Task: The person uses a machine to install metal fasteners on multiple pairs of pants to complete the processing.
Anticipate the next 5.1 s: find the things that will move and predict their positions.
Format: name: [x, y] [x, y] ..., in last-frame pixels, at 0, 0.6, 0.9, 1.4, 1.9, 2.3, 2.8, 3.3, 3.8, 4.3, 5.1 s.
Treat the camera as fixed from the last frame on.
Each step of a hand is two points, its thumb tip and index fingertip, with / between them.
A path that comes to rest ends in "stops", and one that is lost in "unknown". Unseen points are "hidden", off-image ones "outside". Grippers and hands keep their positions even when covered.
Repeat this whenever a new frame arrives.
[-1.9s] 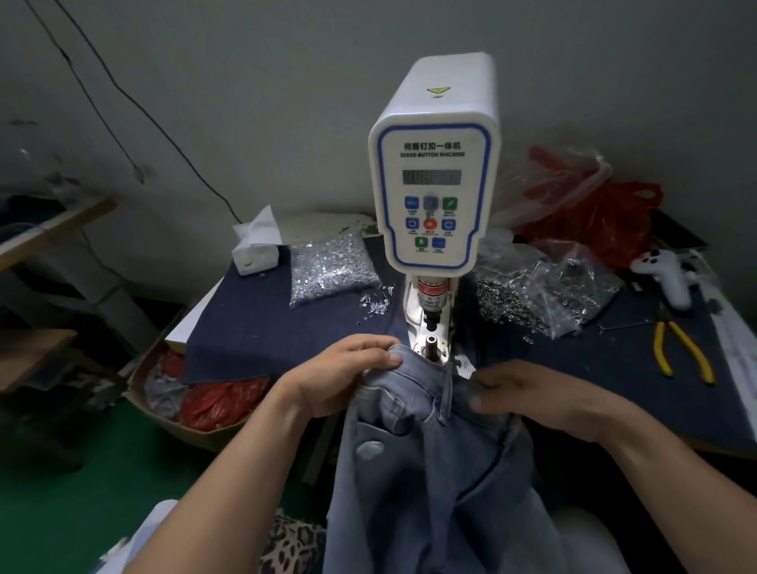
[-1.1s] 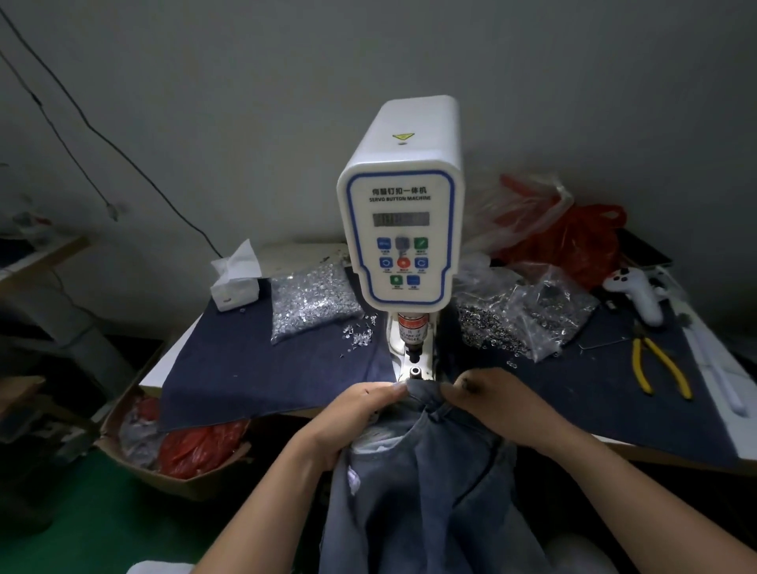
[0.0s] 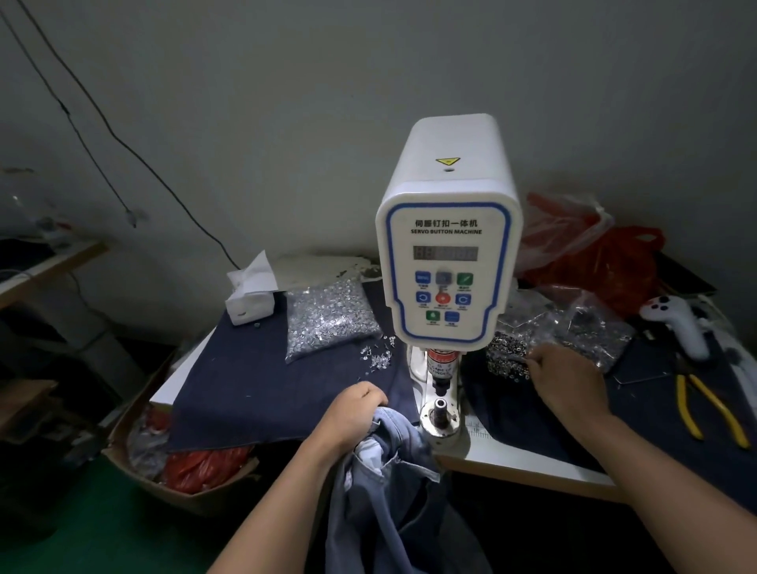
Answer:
blue denim pants: [388, 497] [375, 491] [376, 494] [374, 495] [376, 497] [377, 491] [380, 491] [403, 499] [412, 508] [421, 508] [440, 513]
left hand: [379, 394]/[388, 409] [364, 370]/[365, 369] [357, 373]/[367, 374] [362, 374]/[361, 372] [364, 378]/[368, 372] [365, 380]/[364, 379] [378, 390]/[372, 392] [402, 401]/[397, 402] [407, 404]/[410, 404] [427, 398]/[428, 400] [442, 402]/[443, 403]
right hand: [539, 361]/[536, 376] [546, 358]/[545, 376] [550, 363]/[541, 375] [521, 365]/[515, 361] [457, 403]/[453, 409] [453, 402]/[446, 403] [443, 399]/[444, 407] [442, 400]/[440, 405] [441, 397]/[440, 403] [528, 386]/[507, 390] [526, 388]/[509, 397]

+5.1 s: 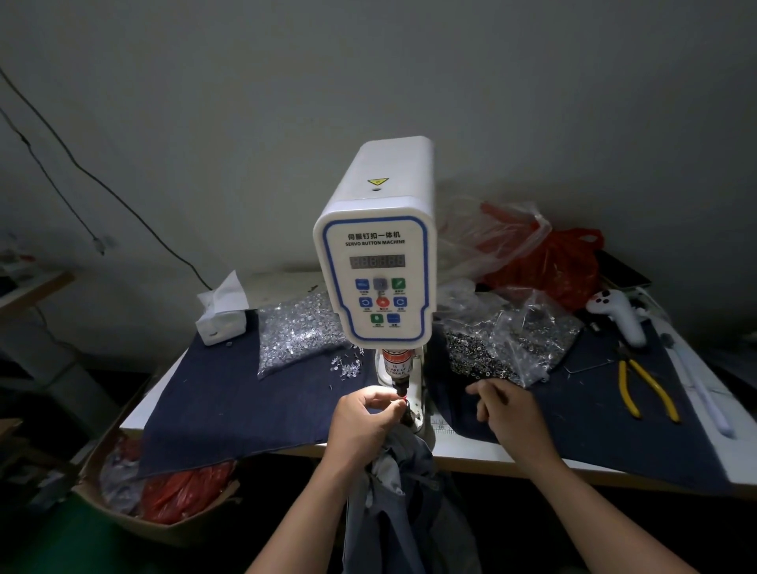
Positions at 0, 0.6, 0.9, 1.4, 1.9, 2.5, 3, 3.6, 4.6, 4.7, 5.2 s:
blue denim pants: [405, 507] [399, 524] [409, 524] [424, 521] [413, 506] [414, 482] [418, 487] [415, 491] [416, 490] [417, 488] [409, 513]
left hand: [404, 402]/[404, 402] [391, 443]/[392, 416] [379, 495]/[372, 478] [403, 457]/[392, 466] [381, 433]/[396, 425] [376, 387]/[392, 395] [378, 388]/[393, 398] [380, 392]/[396, 399] [382, 391]/[397, 400] [380, 391]/[395, 402] [387, 477]/[373, 486]
right hand: [482, 383]/[467, 393] [420, 486]/[412, 476] [424, 434]/[426, 451] [440, 424]/[434, 445] [413, 408]/[446, 429] [416, 392]/[426, 408] [422, 394]/[424, 414] [420, 396]/[417, 413] [420, 399]/[425, 418] [420, 397]/[424, 418] [419, 424]/[428, 443]

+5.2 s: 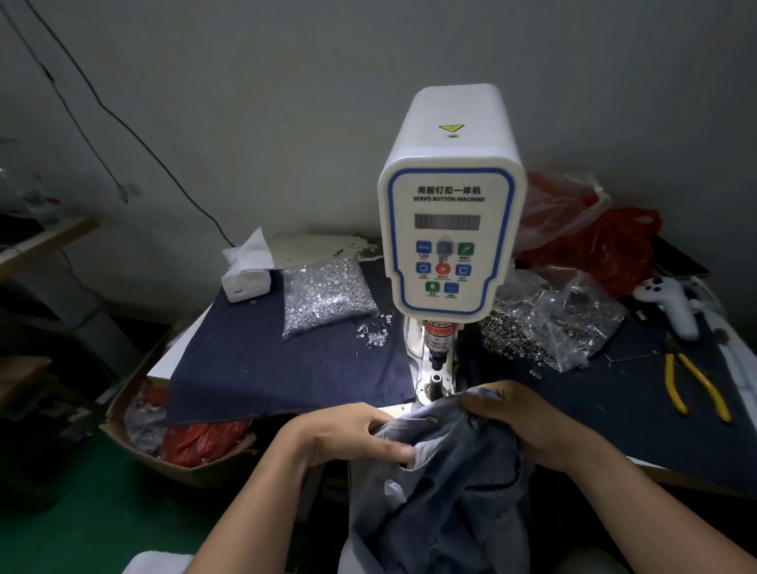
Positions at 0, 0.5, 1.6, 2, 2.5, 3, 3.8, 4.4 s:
blue denim pants: [440, 488] [463, 490] [390, 457] [391, 457] [384, 459] [401, 478] [425, 481] [431, 483]
left hand: [420, 451]/[402, 457] [405, 420]/[417, 396] [360, 351]/[359, 349] [351, 352]/[354, 354] [353, 351]/[359, 344] [392, 368]/[392, 367] [425, 370]/[426, 371] [436, 374]/[438, 375]
right hand: [458, 401]/[459, 420] [480, 404]/[481, 422] [553, 336]/[545, 339] [547, 341]/[535, 340] [491, 337]/[493, 347] [436, 372]/[438, 375] [446, 370]/[439, 373] [491, 366]/[473, 374]

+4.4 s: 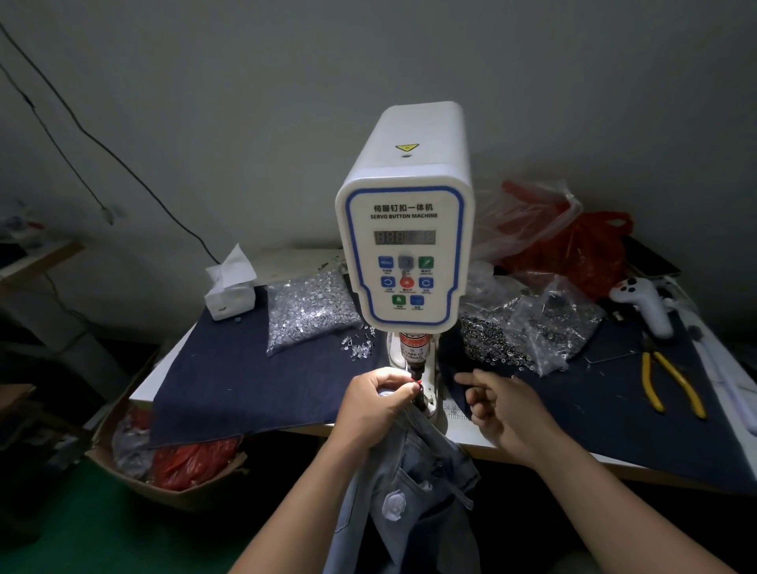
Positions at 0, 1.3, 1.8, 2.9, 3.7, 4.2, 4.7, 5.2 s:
blue denim pants: [402, 495] [370, 507] [384, 519] [384, 519] [384, 519] [385, 521] [442, 524] [459, 517]
left hand: [416, 384]/[418, 384] [348, 407]/[356, 402] [344, 431]/[355, 425] [411, 378]/[409, 377] [407, 377]/[410, 379] [384, 369]/[392, 382] [393, 429]/[400, 430] [407, 415]/[430, 415]
right hand: [471, 373]/[455, 382] [453, 399]/[446, 412] [443, 413]/[444, 425] [451, 404]/[447, 417] [453, 402]/[446, 415] [415, 458]/[425, 455] [444, 424]/[452, 451] [459, 418]/[455, 433]

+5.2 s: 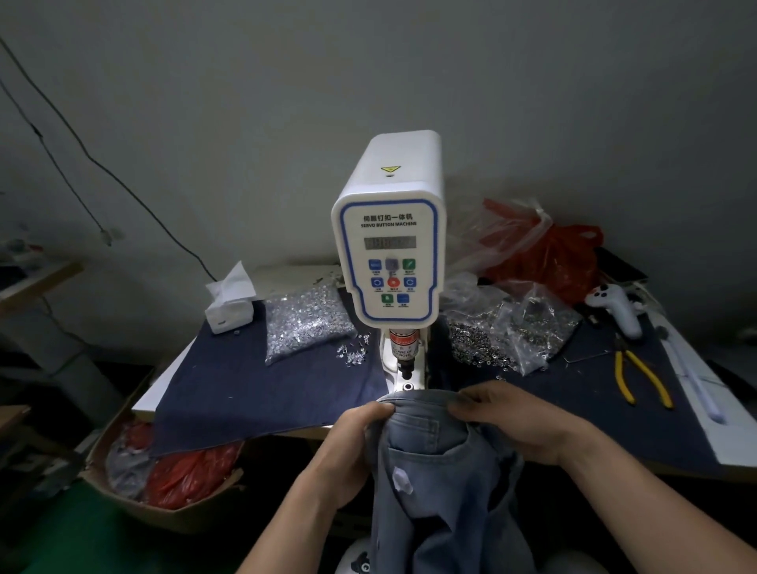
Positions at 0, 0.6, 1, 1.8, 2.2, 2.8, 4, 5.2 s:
blue denim pants: [444, 485] [432, 468] [422, 447] [426, 440] [425, 442] [423, 442] [426, 441] [416, 467]
left hand: [398, 409]/[420, 410] [402, 386]/[413, 412] [375, 376]/[386, 384] [384, 365]/[389, 382] [385, 363]/[386, 384] [386, 367]/[390, 383] [387, 368]/[392, 382] [379, 395]/[396, 391]
right hand: [445, 409]/[442, 424] [441, 402]/[433, 412] [429, 371]/[426, 390] [439, 386]/[442, 397] [438, 380]/[439, 394] [440, 382]/[440, 393] [439, 382]/[436, 389] [411, 399]/[413, 416]

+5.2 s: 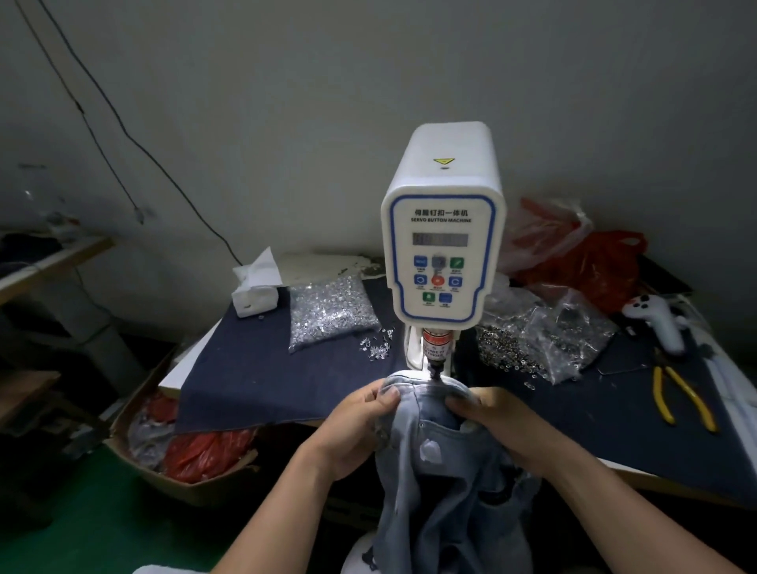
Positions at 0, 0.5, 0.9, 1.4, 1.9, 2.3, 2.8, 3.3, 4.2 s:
blue denim pants: [450, 473] [420, 470] [365, 440] [368, 436] [376, 442] [369, 447] [367, 466] [375, 476] [418, 502]
left hand: [406, 393]/[423, 390] [387, 415]/[396, 393] [331, 334]/[336, 339] [364, 350]/[369, 353] [358, 353]/[366, 356] [360, 349]/[361, 352] [360, 357]/[363, 363] [371, 366]/[375, 370] [419, 394]/[420, 400]
right hand: [441, 401]/[440, 418] [408, 434]/[430, 439] [539, 351]/[527, 348] [514, 365]/[523, 362] [521, 362]/[520, 360] [521, 358]/[522, 356] [438, 382]/[442, 384] [436, 382]/[435, 385] [444, 387]/[444, 395]

